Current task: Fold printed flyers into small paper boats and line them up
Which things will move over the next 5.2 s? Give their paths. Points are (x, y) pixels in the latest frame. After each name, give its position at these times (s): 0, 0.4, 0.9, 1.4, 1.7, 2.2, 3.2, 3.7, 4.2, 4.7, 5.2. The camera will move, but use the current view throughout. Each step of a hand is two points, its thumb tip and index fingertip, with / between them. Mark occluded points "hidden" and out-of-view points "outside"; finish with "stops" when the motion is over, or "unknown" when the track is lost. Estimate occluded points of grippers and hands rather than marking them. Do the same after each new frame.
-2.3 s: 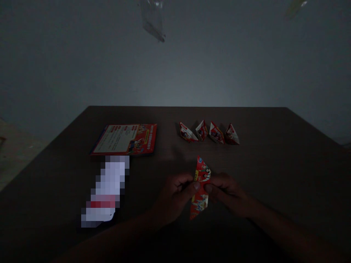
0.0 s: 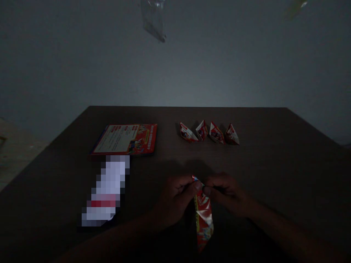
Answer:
red printed paper boat: (203, 214) (206, 212) (205, 184) (203, 178) (198, 181) (201, 174) (202, 177) (204, 179) (201, 174) (205, 172) (206, 174)
left hand: (200, 183)/(198, 196) (199, 180)/(199, 181) (206, 188)/(208, 187) (200, 184)/(200, 180) (197, 180)/(197, 187) (197, 174)/(195, 181) (199, 170)/(201, 173) (201, 172)/(204, 179) (200, 163)/(201, 172) (195, 164)/(206, 172) (200, 167)/(211, 172)
right hand: (204, 191)/(215, 202) (205, 185)/(211, 196) (209, 169)/(207, 178) (202, 177)/(199, 182) (199, 181)/(200, 191) (200, 175)/(199, 179) (202, 172)/(201, 173) (203, 166)/(202, 171) (209, 175)/(209, 170) (207, 175)/(205, 164) (208, 178)/(204, 170)

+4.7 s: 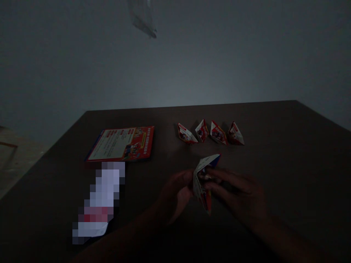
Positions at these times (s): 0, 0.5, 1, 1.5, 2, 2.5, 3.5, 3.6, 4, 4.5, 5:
red printed paper boat: (204, 181) (205, 184) (202, 181) (202, 182) (201, 184) (201, 182) (196, 169) (195, 164) (191, 151) (172, 137) (169, 138)
left hand: (191, 172)/(205, 181) (197, 177)/(211, 181) (194, 169)/(201, 175) (195, 167)/(200, 174) (198, 173)/(200, 178) unknown
right hand: (207, 185)/(204, 172) (208, 187)/(202, 179) (202, 189)/(199, 174) (202, 186)/(197, 178) (200, 186)/(195, 184) (202, 190)/(198, 178) (204, 201)/(201, 196) (207, 193)/(203, 190) (203, 181)/(198, 180) (175, 153)/(173, 153) (174, 154)/(173, 147)

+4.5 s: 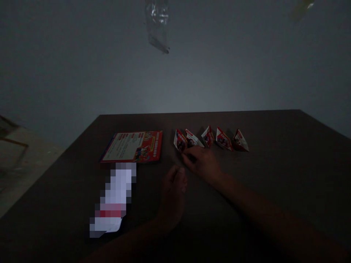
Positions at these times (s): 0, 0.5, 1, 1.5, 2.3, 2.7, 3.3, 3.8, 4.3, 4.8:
red and blue double-sided flyer: (133, 146) (133, 146) (133, 146) (133, 146) (135, 150) (140, 153) (167, 167) (190, 193) (218, 198) (221, 195)
left hand: (185, 167)/(183, 182) (186, 170)/(184, 182) (192, 177)/(194, 179) (157, 161)/(157, 160) (157, 156)/(155, 161) (161, 155)/(159, 157) (188, 188)/(190, 189) (214, 218)/(209, 210) (196, 208)/(196, 199) (201, 204)/(205, 191)
right hand: (185, 157)/(182, 156) (184, 157)/(183, 151) (186, 163)/(190, 169) (189, 181)/(192, 185) (190, 181)/(191, 184) (190, 181)/(191, 184) (199, 162)/(198, 179) (211, 178)/(215, 189) (243, 178)/(247, 188) (245, 170)/(240, 175)

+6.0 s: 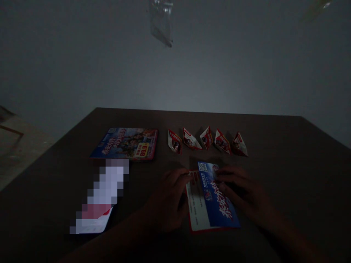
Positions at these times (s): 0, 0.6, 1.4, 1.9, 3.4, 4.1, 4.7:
left hand: (184, 199)/(196, 179) (186, 198)/(195, 179) (186, 193)/(190, 176) (187, 193)/(191, 176) (186, 193)/(189, 173) (186, 195)/(190, 177) (187, 194)/(191, 177)
right hand: (222, 187)/(216, 183) (215, 195)/(210, 188) (211, 199)/(206, 189) (210, 200)/(206, 190) (207, 199)/(205, 190) stops

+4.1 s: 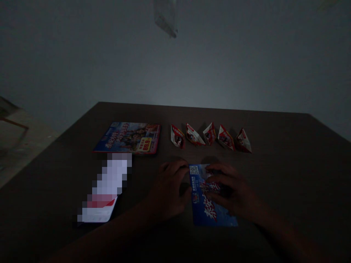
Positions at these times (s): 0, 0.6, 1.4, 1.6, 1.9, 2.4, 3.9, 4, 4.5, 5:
right hand: (209, 195)/(207, 184) (209, 195)/(207, 184) (208, 194)/(206, 184) (209, 194)/(206, 184) (209, 194)/(206, 185) (209, 194)/(206, 184) (215, 184)/(214, 169) (216, 184)/(215, 169) (222, 183)/(221, 166) (230, 182)/(228, 167)

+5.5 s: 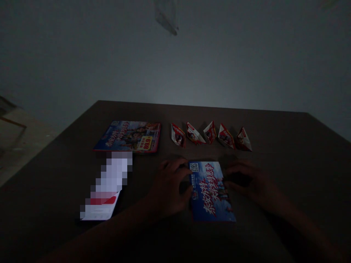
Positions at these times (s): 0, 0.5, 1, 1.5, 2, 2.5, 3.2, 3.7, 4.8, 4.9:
left hand: (189, 187)/(194, 174) (209, 221)/(213, 197) (195, 198)/(207, 186) (190, 178)/(193, 177) (191, 173)/(194, 179) (190, 172)/(193, 181) (193, 175)/(195, 186) (195, 178)/(193, 194) (191, 169)/(193, 175) (190, 168)/(189, 165)
right hand: (227, 182)/(224, 176) (226, 182)/(224, 178) (228, 184)/(219, 179) (228, 187)/(228, 185) (219, 183)/(215, 185) (220, 184)/(218, 190) (223, 180)/(221, 184) (227, 175)/(223, 175) (232, 183)/(226, 176) (235, 185)/(229, 182)

